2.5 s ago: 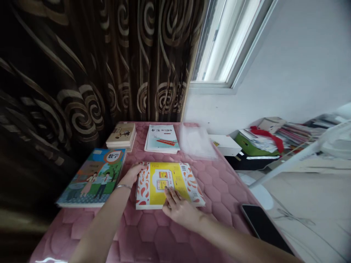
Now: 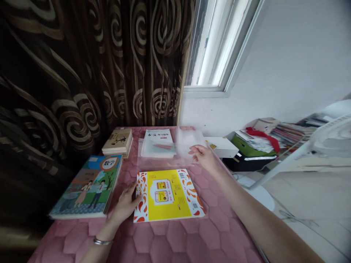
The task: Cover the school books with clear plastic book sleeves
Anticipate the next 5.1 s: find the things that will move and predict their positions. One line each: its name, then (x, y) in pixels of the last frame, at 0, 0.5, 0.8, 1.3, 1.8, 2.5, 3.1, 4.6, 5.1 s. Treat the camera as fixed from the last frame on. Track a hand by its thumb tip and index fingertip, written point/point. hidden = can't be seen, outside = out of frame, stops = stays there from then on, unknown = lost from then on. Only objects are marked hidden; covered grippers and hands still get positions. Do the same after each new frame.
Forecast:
yellow book with red and white patterned edges: (167, 194) (167, 194) (167, 194) (167, 194) (168, 197) (167, 197) (169, 198) (169, 190) (171, 206)
clear plastic book sleeve: (166, 150) (161, 146) (160, 163) stops
left hand: (140, 195)/(139, 182) (139, 196)/(137, 184) (138, 195)/(137, 183) (137, 194)/(138, 183) (139, 198)/(139, 185) (141, 221)/(148, 208) (142, 188)/(144, 190) (170, 220)/(176, 207) (177, 243)/(177, 230)
right hand: (191, 147)/(191, 151) (177, 140)/(177, 142) (183, 150)/(182, 149) (194, 202)/(188, 193) (197, 207)/(193, 197) (201, 219)/(193, 211) (196, 185)/(193, 186) (189, 165)/(188, 165) (195, 178)/(193, 179)

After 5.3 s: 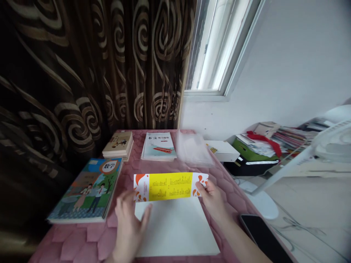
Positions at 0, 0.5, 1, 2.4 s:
left hand: (147, 206)/(138, 194) (146, 183)/(142, 183) (138, 165)/(137, 169) (146, 175)/(144, 162)
right hand: (196, 182)/(194, 183) (162, 186)/(155, 174) (146, 202)/(143, 183) (144, 199)/(140, 186)

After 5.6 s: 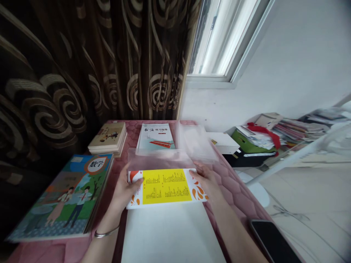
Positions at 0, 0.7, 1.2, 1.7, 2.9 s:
left hand: (143, 179)/(132, 162) (144, 178)/(135, 170) stops

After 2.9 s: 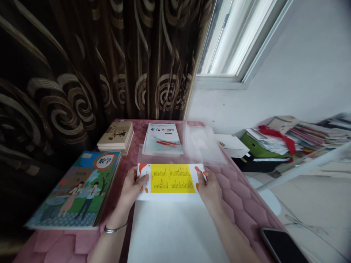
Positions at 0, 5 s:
clear plastic book sleeve: (170, 157) (171, 149)

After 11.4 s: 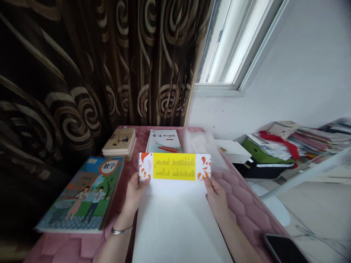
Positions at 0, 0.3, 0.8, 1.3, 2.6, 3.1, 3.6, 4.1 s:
yellow book with red and white patterned edges: (177, 203) (177, 204) (177, 204) (175, 204) (175, 211) (175, 213) (173, 225) (175, 222)
clear plastic book sleeve: (174, 161) (175, 162) (175, 161) (172, 162) (169, 166) stops
left hand: (150, 179)/(146, 176) (151, 178)/(146, 175) (148, 177)/(145, 176) (146, 177)/(140, 173) (139, 234)/(136, 224) (138, 224)/(132, 214) (130, 254)/(132, 232) (171, 207)/(168, 190)
right hand: (205, 179)/(201, 185) (204, 178)/(201, 185) (203, 178)/(200, 184) (200, 174)/(198, 180) (212, 224)/(211, 220) (212, 230)/(207, 222) (219, 253)/(218, 239) (175, 206)/(174, 191)

